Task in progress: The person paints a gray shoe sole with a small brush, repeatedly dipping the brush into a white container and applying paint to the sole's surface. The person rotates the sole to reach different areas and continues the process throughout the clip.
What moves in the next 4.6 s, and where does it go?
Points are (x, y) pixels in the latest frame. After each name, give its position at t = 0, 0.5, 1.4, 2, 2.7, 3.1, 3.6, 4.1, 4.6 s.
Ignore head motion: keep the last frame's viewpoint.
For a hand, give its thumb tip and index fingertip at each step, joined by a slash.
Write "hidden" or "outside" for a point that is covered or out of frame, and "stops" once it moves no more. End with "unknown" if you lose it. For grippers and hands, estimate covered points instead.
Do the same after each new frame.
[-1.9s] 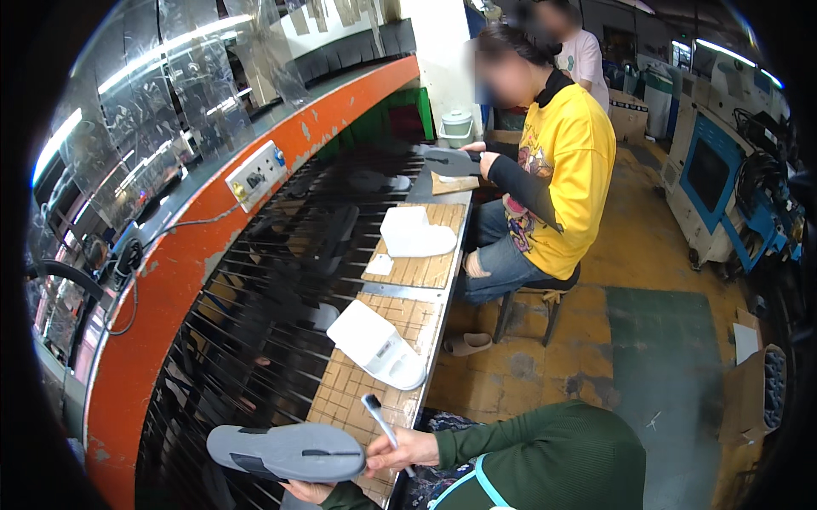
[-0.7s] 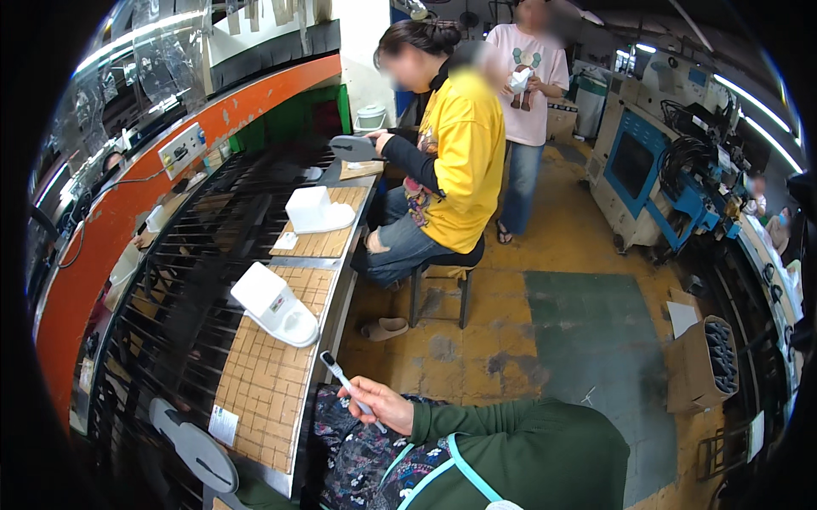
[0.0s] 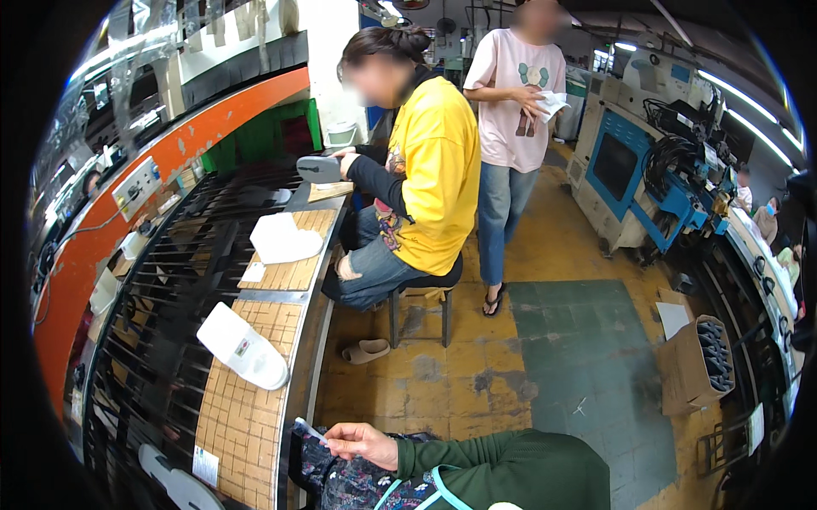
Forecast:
gray sandal sole with black straps: (179, 484) (163, 476) (184, 501) (170, 494) (203, 497) (215, 494) (224, 486) (234, 478) (245, 468)
small white brush: (317, 436) (315, 428) (309, 401) (313, 367) (309, 373) (321, 350) (306, 345) (294, 343) (290, 345)
left hand: (166, 478)/(157, 467) (162, 477)/(148, 468) outside/(165, 502) (193, 477)/(187, 461) (224, 493)/(217, 476) (230, 499)/(222, 483) unknown
right hand: (330, 442)/(321, 443) (328, 433)/(322, 438) (318, 407)/(311, 407) (315, 367)/(312, 364) (318, 381)/(315, 376) (325, 355)/(324, 352) (309, 344)/(310, 341) (298, 344)/(293, 339) (295, 346)/(291, 342)

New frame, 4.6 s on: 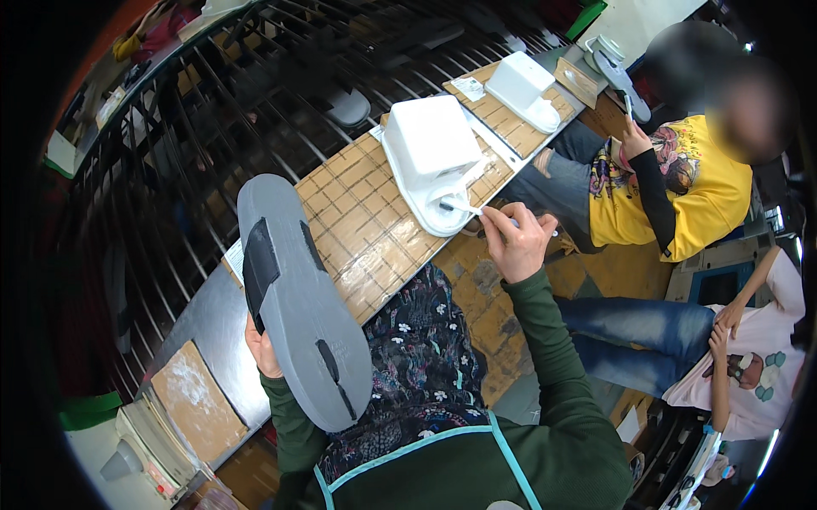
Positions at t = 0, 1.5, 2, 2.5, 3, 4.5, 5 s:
gray sandal sole with black straps: (303, 303) (336, 269) (345, 286) (346, 289) (342, 289) (319, 276) (305, 270)
small white brush: (480, 213) (387, 283) (387, 245) (388, 239) (390, 249) (369, 283) (357, 290)
left hand: (272, 320)/(267, 289) (340, 303)/(325, 281) (346, 325)/(332, 302) (344, 325)/(331, 304) (337, 319)/(327, 298) (310, 306)/(299, 288) (292, 291)/(282, 270)
right hand: (485, 218)/(487, 212) (398, 297)/(396, 277) (405, 260)/(403, 238) (414, 250)/(404, 230) (412, 256)/(399, 240) (395, 280)/(380, 267) (382, 287)/(365, 275)

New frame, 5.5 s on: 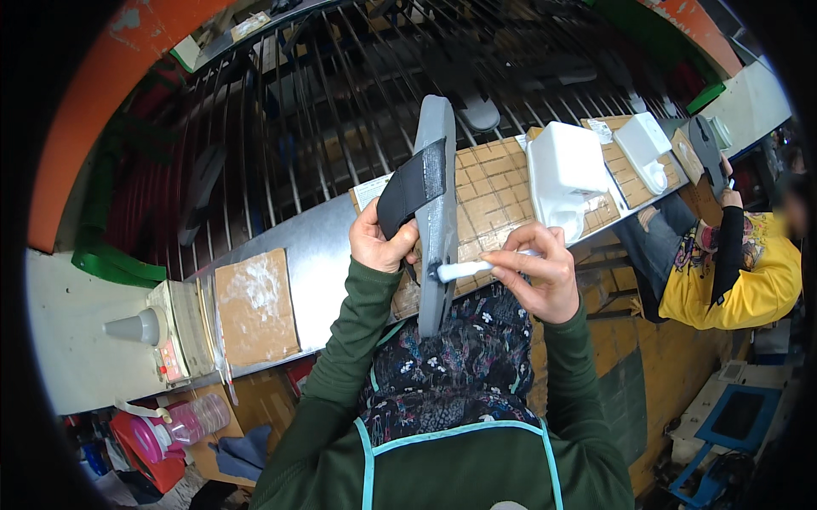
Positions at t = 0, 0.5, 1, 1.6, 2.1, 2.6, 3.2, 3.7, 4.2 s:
gray sandal sole with black straps: (431, 213) (441, 219) (397, 179) (390, 176) (399, 174) (393, 167) (382, 152) (392, 151) (416, 152)
small white brush: (475, 266) (482, 251) (475, 251) (464, 227) (469, 215) (470, 226) (467, 225) (475, 203) (478, 170)
left hand: (414, 221)/(409, 200) (416, 241)/(411, 185) (397, 207)/(369, 171) (407, 216)/(373, 192) (411, 220)/(382, 190) (401, 204)/(373, 175) (387, 176)/(360, 153) (384, 149)/(364, 141) (397, 135)/(394, 142)
right hand: (495, 272)/(486, 253) (498, 256)/(491, 239) (485, 261)/(478, 246) (480, 238)/(476, 220) (493, 227)/(488, 208) (489, 240)/(487, 218) (486, 238)/(483, 216) (492, 219)/(490, 198) (500, 185)/(497, 161)

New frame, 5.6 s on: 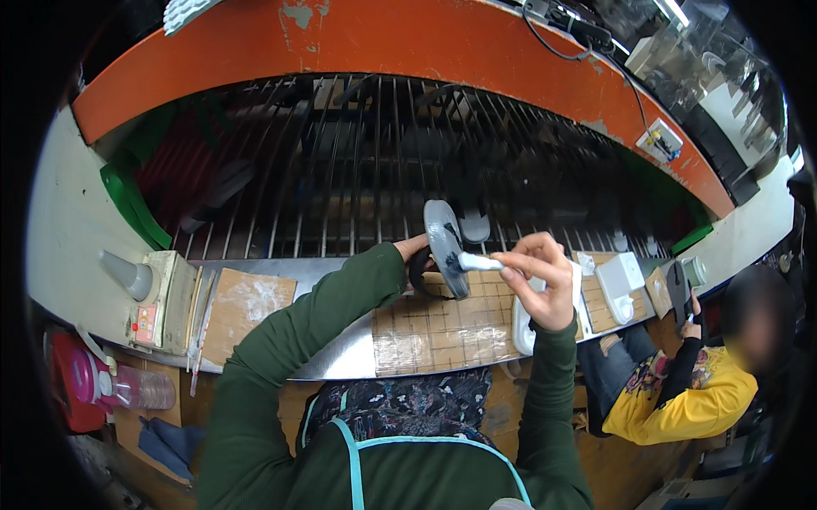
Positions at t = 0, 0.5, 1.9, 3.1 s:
gray sandal sole with black straps: (443, 246) (398, 251) (329, 263) (396, 251)
small white brush: (489, 264) (416, 307) (375, 325) (436, 301)
left hand: (437, 237)/(449, 249) (378, 255)/(396, 236) (341, 308)/(323, 270) (370, 265)/(385, 243)
right hand: (498, 271)/(497, 253) (435, 321)/(436, 300) (393, 325)/(385, 310) (443, 320)/(443, 301)

